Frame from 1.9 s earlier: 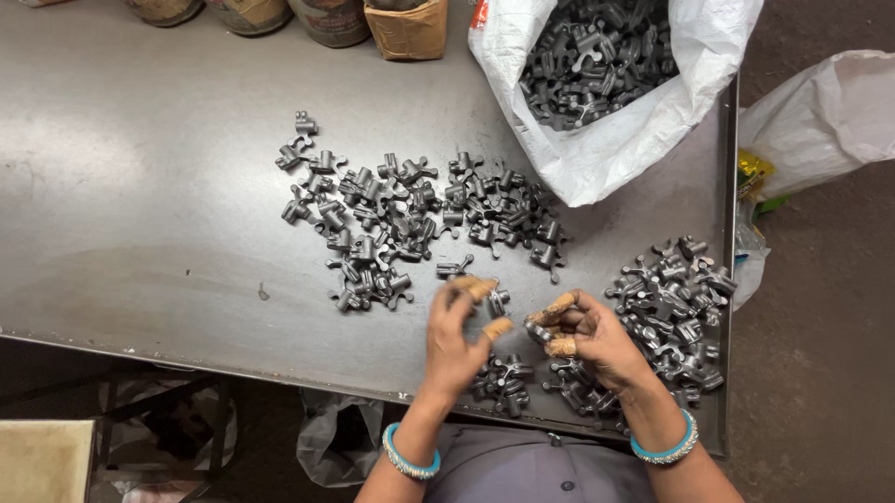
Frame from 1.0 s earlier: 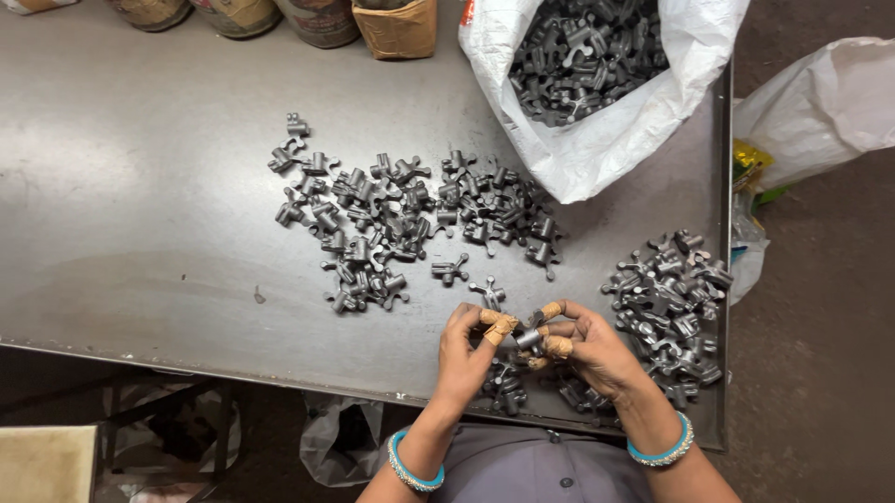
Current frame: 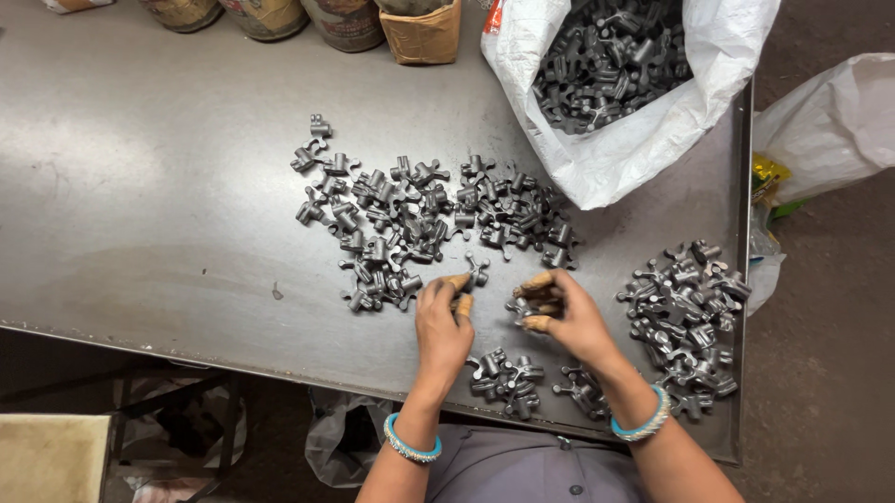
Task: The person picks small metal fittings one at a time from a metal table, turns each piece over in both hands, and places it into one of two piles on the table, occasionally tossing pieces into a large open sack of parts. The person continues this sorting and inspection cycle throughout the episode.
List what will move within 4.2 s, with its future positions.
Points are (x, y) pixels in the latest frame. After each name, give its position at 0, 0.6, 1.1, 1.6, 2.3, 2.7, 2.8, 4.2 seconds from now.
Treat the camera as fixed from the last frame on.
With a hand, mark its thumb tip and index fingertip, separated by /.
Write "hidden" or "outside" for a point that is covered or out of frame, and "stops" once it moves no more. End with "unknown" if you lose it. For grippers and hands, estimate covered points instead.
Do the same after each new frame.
small forked metal fitting: (520, 307) (562, 350) (548, 341) (545, 344) hidden hidden hidden hidden
small forked metal fitting: (475, 274) (485, 277) (485, 277) (485, 277) (495, 279) (524, 282) stops
small forked metal fitting: (557, 257) (557, 257) (557, 257) (557, 257) (554, 268) (569, 325) (564, 331) (557, 355)
left hand: (465, 297)/(465, 271) (535, 359)/(550, 337) (521, 338)/(521, 326) (516, 335)/(516, 319) (488, 300)/(483, 261) (533, 337)/(527, 295) (544, 348)/(540, 311) (528, 359)/(528, 338)
right hand: (503, 308)/(508, 268) (551, 340)/(538, 299) (554, 326)/(546, 314) (545, 336)/(540, 324) (538, 269)/(535, 245) (574, 311)/(584, 284) (575, 318)/(580, 289) (554, 344)/(568, 325)

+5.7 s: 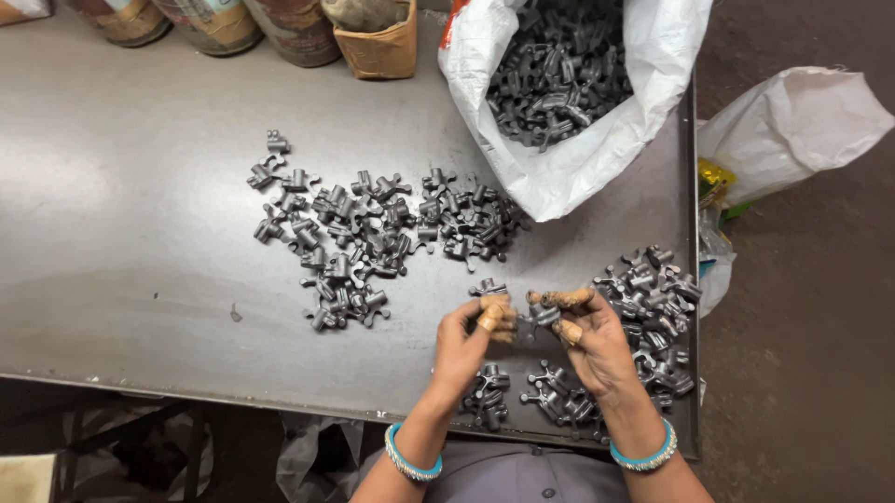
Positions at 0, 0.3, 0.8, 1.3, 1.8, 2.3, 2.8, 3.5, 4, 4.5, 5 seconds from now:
small forked metal fitting: (544, 316) (530, 335) (530, 343) (534, 354) (530, 353) (522, 356) (529, 365) (548, 350) (539, 360) (545, 290) hidden
left hand: (502, 305)/(513, 294) (503, 329)/(502, 325) (501, 333)/(500, 328) (499, 332)/(505, 334) (505, 339)/(509, 339) (500, 334)/(508, 331) (501, 330)/(517, 339) (527, 372)/(515, 330) (524, 368)/(521, 354) (428, 335)/(400, 297) (372, 334)/(345, 292)
right hand: (549, 306)/(559, 275) (538, 331)/(540, 300) (538, 347)/(549, 305) (546, 355)/(558, 319) (538, 352)/(536, 325) (531, 349)/(526, 328) (531, 366)/(542, 341) (573, 330)/(545, 332) (557, 340)/(534, 341) (556, 297)/(545, 268) (487, 308)/(486, 268)

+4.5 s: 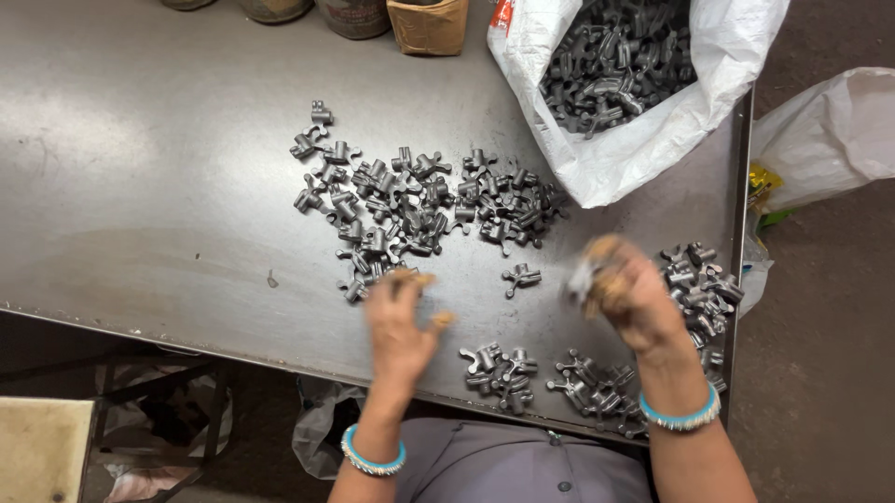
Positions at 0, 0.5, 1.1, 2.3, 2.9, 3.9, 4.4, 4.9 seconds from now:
small forked metal fitting: (522, 278) (526, 291) (553, 335) (553, 358) (552, 340) hidden hidden hidden
small forked metal fitting: hidden hidden hidden (474, 287) (474, 287) (521, 303) (530, 323) (537, 335)
left hand: (454, 318)/(430, 278) (398, 312)/(375, 269) (491, 310)/(477, 275) (533, 367)/(529, 354) (501, 353)/(494, 323) (492, 318)/(483, 290) (515, 328)/(515, 312) (518, 346)/(516, 310)
right hand: (594, 288)/(584, 258) (517, 296)/(520, 255) (565, 342)/(560, 317) (562, 352)/(539, 323) (545, 350)/(539, 328) (534, 313)/(537, 276) (533, 336)/(548, 299) (549, 336)/(544, 296)

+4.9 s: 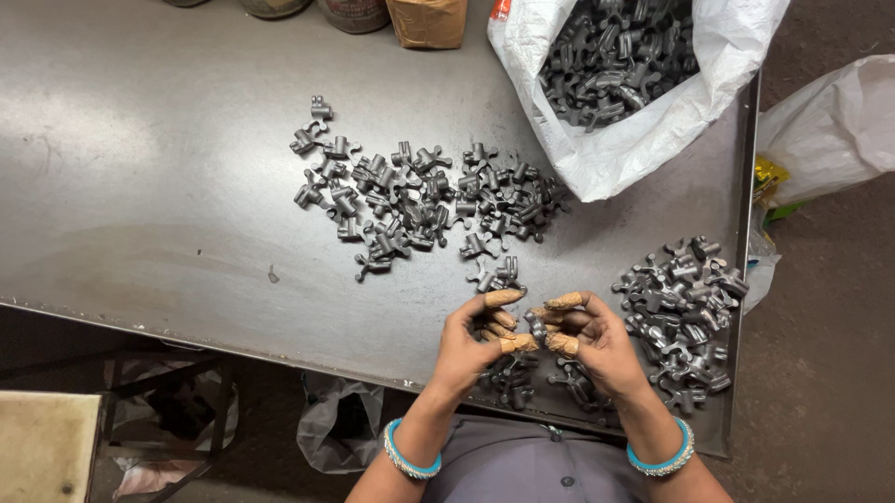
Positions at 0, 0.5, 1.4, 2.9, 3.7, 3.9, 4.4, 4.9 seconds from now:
small forked metal fitting: (509, 271) (509, 271) (509, 271) (548, 332) (535, 334) (529, 336) hidden hidden
small forked metal fitting: (484, 279) (484, 279) (484, 279) (484, 279) (484, 279) (484, 279) (504, 290) (551, 325)
small forked metal fitting: (475, 246) (475, 246) (475, 246) (475, 246) (475, 246) (475, 246) (482, 264) (505, 269)
left hand: (519, 341)/(517, 305) (523, 339)/(521, 326) (482, 316)/(462, 259) (541, 354)/(539, 314) (506, 310)/(521, 316) (484, 301)/(500, 303) (470, 281)/(476, 249) (517, 328)/(514, 294)
right hand: (550, 331)/(545, 291) (553, 330)/(530, 311) (585, 252)/(592, 197) (560, 330)/(551, 300) (547, 321)/(531, 326) (542, 321)/(534, 317) (500, 298)/(503, 265) (552, 325)/(542, 303)

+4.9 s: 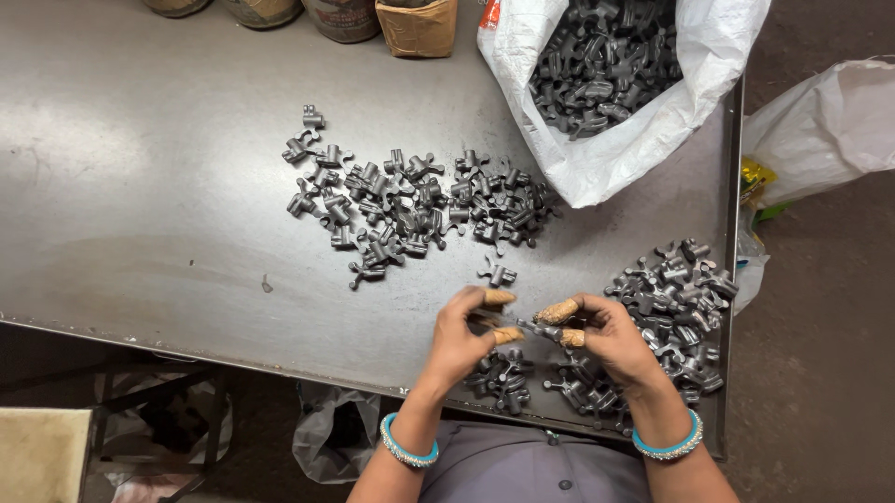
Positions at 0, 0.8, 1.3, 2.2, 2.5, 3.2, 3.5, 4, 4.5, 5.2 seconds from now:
small forked metal fitting: (498, 274) (498, 274) (498, 274) (526, 307) (541, 322) (539, 335) (534, 338) hidden hidden hidden
bunch of grey metal fittings: (378, 256) (378, 256) (378, 256) (427, 263) (463, 277) (452, 275) stops
small forked metal fitting: hidden hidden hidden hidden hidden hidden hidden (463, 272) (530, 290) (548, 329)
left hand: (512, 332)/(509, 298) (526, 353)/(523, 311) (518, 349)/(509, 318) (441, 303)/(415, 248) (477, 306)/(456, 256) (521, 340)/(524, 319) (498, 344)/(503, 314) (453, 323)/(419, 262) (460, 317)/(428, 269) (522, 341)/(531, 321)
right hand: (547, 329)/(536, 307) (550, 319)/(526, 297) (529, 320)/(514, 309) (519, 313)/(506, 291) (545, 324)/(527, 301) (529, 303)/(509, 313) (527, 311)/(511, 312) (476, 285)/(435, 265) (524, 284)/(520, 248) (542, 315)/(512, 286)

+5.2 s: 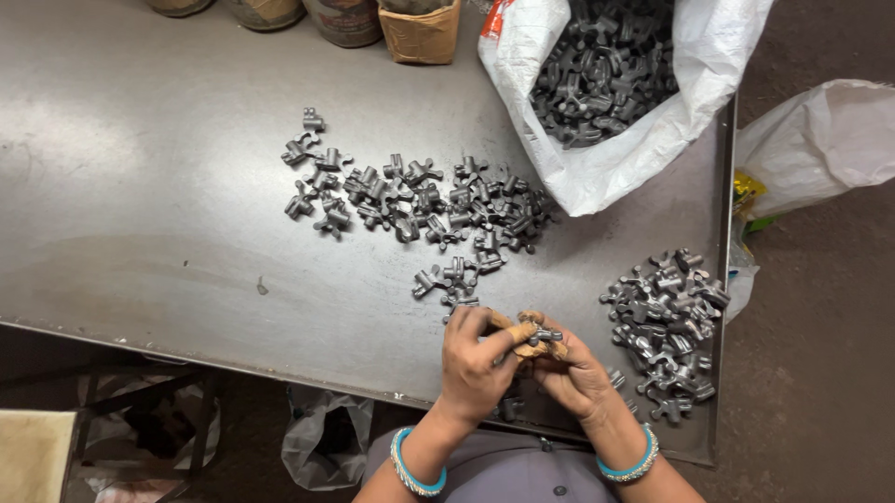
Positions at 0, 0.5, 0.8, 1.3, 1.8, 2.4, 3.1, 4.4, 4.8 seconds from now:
small forked metal fitting: (544, 335) (529, 330) (522, 334) (514, 346) hidden hidden hidden hidden hidden
small forked metal fitting: (461, 300) (461, 300) (461, 300) (461, 300) (461, 300) (458, 306) (501, 319) (537, 349) (552, 356)
cluster of grey metal fittings: (315, 168) (315, 168) (315, 168) (315, 168) (315, 168) (319, 175) (387, 227) (387, 240) (387, 240)
left hand: (518, 348)/(527, 327) (510, 335)/(505, 323) (496, 334)/(499, 327) (493, 350)/(497, 336) (372, 252)/(310, 170) (347, 158)/(340, 78) (403, 247)/(389, 181) (520, 346)/(518, 330) (528, 359)/(526, 322)
right hand: (539, 321)/(509, 292) (533, 312)/(510, 311) (546, 309)/(514, 320) (518, 333)/(515, 322) (503, 272)/(502, 232) (444, 300)/(421, 263) (499, 308)/(474, 287) (540, 336)/(531, 314) (550, 326)/(527, 323)

